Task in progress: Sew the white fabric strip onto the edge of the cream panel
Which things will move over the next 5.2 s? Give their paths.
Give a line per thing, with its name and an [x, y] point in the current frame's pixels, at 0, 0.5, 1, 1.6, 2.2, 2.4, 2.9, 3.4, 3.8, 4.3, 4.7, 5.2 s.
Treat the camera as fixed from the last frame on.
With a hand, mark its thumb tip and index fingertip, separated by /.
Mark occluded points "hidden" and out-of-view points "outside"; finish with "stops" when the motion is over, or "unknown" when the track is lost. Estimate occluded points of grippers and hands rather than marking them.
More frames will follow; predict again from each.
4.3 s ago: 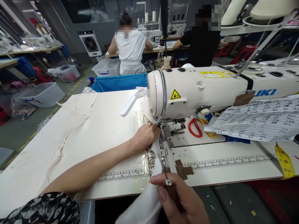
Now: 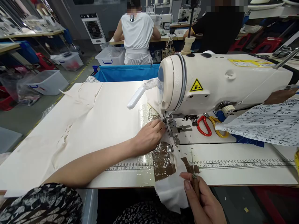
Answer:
wooden-handled awl: [194, 176] [188, 162] [182, 152] [178, 147] [159, 155] [161, 160] [173, 141] stops
sheer white fabric panel: [174, 171] [172, 164] [168, 159] [165, 157] [151, 158] [157, 153] [162, 146] stops
left hand: [163, 132]/[165, 129] [160, 131]/[166, 129] [159, 133]/[165, 130] [160, 134]/[164, 130] [163, 127]/[162, 130] [161, 125]/[161, 127] stops
right hand: [185, 178]/[181, 173] [182, 166]/[177, 161] [178, 154]/[173, 151] [175, 149]/[171, 148] [161, 159]/[152, 150] [165, 163]/[157, 155] [177, 145]/[172, 139] [176, 143]/[172, 137] stops

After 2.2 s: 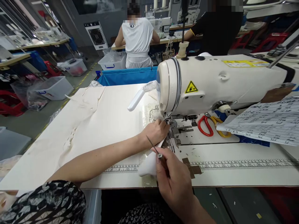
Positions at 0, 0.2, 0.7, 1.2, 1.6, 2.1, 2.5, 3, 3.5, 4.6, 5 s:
wooden-handled awl: [159, 155] [161, 160] [173, 142] [173, 141] [173, 140] [173, 140] [173, 140] [172, 140] [183, 175] [178, 158] [176, 155]
sheer white fabric panel: [152, 159] [157, 154] [163, 147] [162, 147] [162, 147] [162, 146] [163, 147] [163, 147] [166, 164] [168, 162] [168, 158]
left hand: [164, 128]/[163, 131] [162, 126]/[162, 128] [164, 125]/[164, 128] [163, 125]/[162, 128] [163, 126]/[162, 128] [163, 125]/[163, 128] [164, 126]/[163, 127] [163, 125]/[162, 129] [162, 135]/[168, 133] [164, 143]/[169, 131] [165, 147]/[169, 134]
right hand: [160, 159]/[152, 150] [165, 163]/[157, 155] [177, 145]/[173, 139] [176, 144]/[172, 138] [177, 143]/[173, 137] [178, 143]/[173, 137] [177, 144]/[173, 138] [176, 143]/[173, 137] [185, 183]/[180, 173] [184, 164]/[177, 158] [182, 160]/[176, 155]

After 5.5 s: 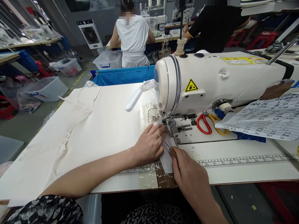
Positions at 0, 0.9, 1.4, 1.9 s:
wooden-handled awl: [171, 150] [175, 157] [194, 163] [196, 163]
sheer white fabric panel: [165, 149] [161, 138] [158, 129] [156, 125]
right hand: [178, 155]/[172, 151] [179, 163]/[174, 156] [191, 168]/[185, 159] [191, 167]/[187, 161]

